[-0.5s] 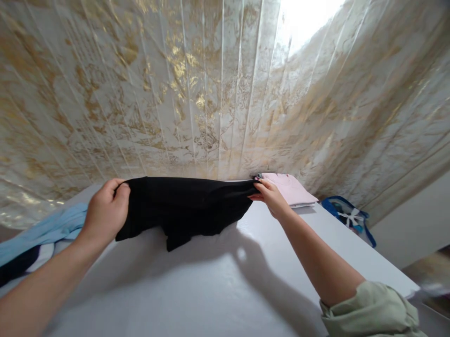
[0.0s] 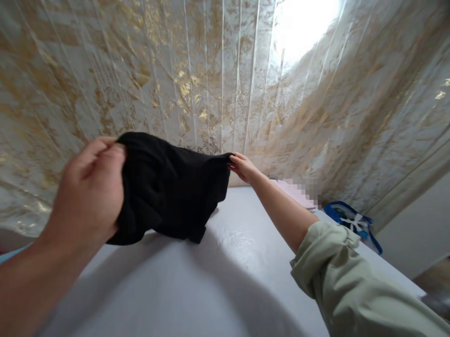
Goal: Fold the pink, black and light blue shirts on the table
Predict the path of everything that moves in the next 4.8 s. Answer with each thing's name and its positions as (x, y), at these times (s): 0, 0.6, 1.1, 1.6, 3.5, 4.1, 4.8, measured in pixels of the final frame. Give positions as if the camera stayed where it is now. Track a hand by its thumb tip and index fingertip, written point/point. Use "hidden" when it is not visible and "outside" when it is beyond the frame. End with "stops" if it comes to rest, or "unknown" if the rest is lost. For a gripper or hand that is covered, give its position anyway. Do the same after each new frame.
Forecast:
black T-shirt: (169, 192) (197, 258) (202, 263) (214, 273) (200, 268) (199, 265) (203, 260)
left hand: (143, 155)/(152, 154) (173, 220)/(172, 219) (185, 249)/(184, 253) unknown
right hand: (229, 158)/(227, 159) (259, 241)/(252, 232) (266, 236)/(258, 228) (264, 231)/(262, 227) (250, 206)/(250, 205) (254, 206)/(251, 207) (232, 201)/(226, 194)

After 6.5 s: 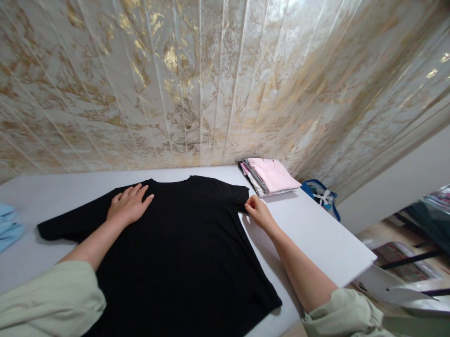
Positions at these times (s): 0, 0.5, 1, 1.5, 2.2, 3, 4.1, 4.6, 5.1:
black T-shirt: (176, 243) (174, 244) (168, 243) (165, 241) (162, 242) (162, 244) (174, 248) (174, 248) (172, 253)
left hand: (152, 194)/(146, 186) (195, 210)/(197, 203) (211, 234)/(212, 219) (214, 247)/(220, 230) (237, 296)/(244, 302) outside (198, 234)/(198, 223) (146, 214)/(147, 203) (66, 224)/(59, 237)
right hand: (246, 204)/(247, 205) (240, 204)/(238, 201) (243, 200)/(239, 195) (246, 200)/(240, 199) (239, 204)/(238, 196) (243, 205)/(238, 196) (220, 216)/(215, 203) (215, 214)/(217, 199) (217, 213)/(216, 199)

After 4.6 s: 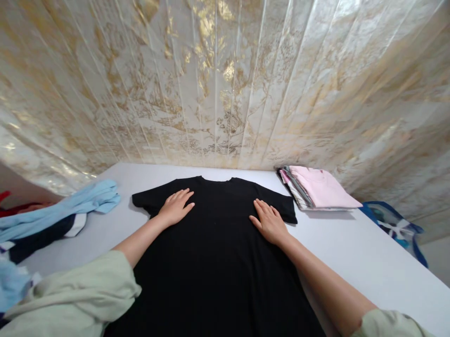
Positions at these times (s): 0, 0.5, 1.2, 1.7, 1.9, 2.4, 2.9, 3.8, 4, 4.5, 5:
black T-shirt: (214, 239) (213, 243) (212, 242) (215, 238) (215, 238) (215, 238) (215, 238) (212, 248) (248, 246) (242, 223) hidden
left hand: (192, 203)/(193, 194) (143, 199)/(138, 207) (146, 195)/(143, 194) (181, 197)/(180, 191) (183, 196)/(179, 187) (209, 209)/(208, 199) outside/(252, 315) (255, 295)/(267, 280) (293, 270)/(306, 258) (208, 245)/(203, 232) unknown
right hand: (251, 216)/(253, 202) (252, 216)/(253, 202) (252, 216)/(253, 203) (252, 215)/(251, 203) (252, 215)/(251, 202) (252, 214)/(252, 202) (254, 212)/(252, 203) (277, 204)/(275, 206) (308, 169)/(309, 171) (202, 145)/(200, 143) (230, 242)/(226, 223)

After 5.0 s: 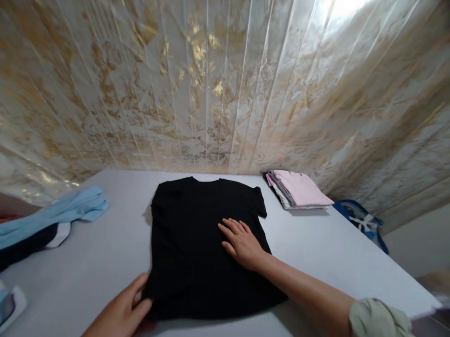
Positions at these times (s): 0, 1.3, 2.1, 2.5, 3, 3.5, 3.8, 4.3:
black T-shirt: hidden (196, 239) (202, 227) (202, 227) (202, 227) (197, 246) (195, 250) (195, 250)
right hand: (222, 245)/(218, 227) (207, 206)/(207, 195) (207, 204)/(208, 194) (219, 194)/(222, 186) (215, 191)/(218, 183) (214, 194)/(215, 187) (199, 264)/(190, 245) (281, 294)/(270, 282)

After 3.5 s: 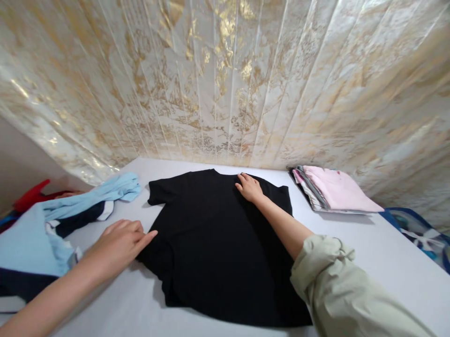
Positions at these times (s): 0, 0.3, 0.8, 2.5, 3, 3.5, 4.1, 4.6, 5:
black T-shirt: (218, 234) (216, 236) (216, 236) (216, 236) (215, 227) (217, 223) (222, 217) (223, 218) (225, 215)
left hand: (157, 234)/(145, 245) (192, 220)/(191, 220) (188, 250)/(190, 238) (210, 271)/(218, 243) (230, 218)/(229, 214) (261, 196)/(258, 186) (275, 196)/(268, 184) (293, 233)/(290, 216) (254, 183)/(265, 186)
right hand: (235, 185)/(236, 177) (219, 251)/(212, 231) (306, 299)/(293, 283) (233, 265)/(230, 237) (290, 196)/(292, 188) (296, 193)/(295, 192) (296, 190)/(294, 192) (298, 188)/(296, 192) (284, 189)/(278, 191)

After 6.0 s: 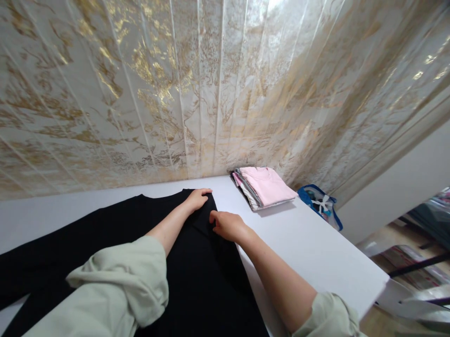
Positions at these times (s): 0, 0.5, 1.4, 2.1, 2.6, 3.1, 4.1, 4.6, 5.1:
black T-shirt: (151, 264) (161, 268) (161, 268) (158, 278) (159, 277) (149, 283) (151, 282) stops
left hand: (206, 198)/(214, 192) (191, 209)/(193, 201) (177, 233)/(181, 220) (24, 256)/(16, 261) (26, 242)/(20, 222) (74, 231)/(84, 219) (56, 284)/(76, 261) (44, 289)/(66, 273) (66, 283)/(70, 282)
right hand: (216, 229)/(211, 224) (201, 224)/(205, 207) (199, 206)/(206, 194) (52, 290)/(69, 256) (51, 292)/(65, 259) (136, 221)/(138, 211) (129, 231)/(119, 233) (134, 228)/(124, 227) (134, 230)/(124, 228)

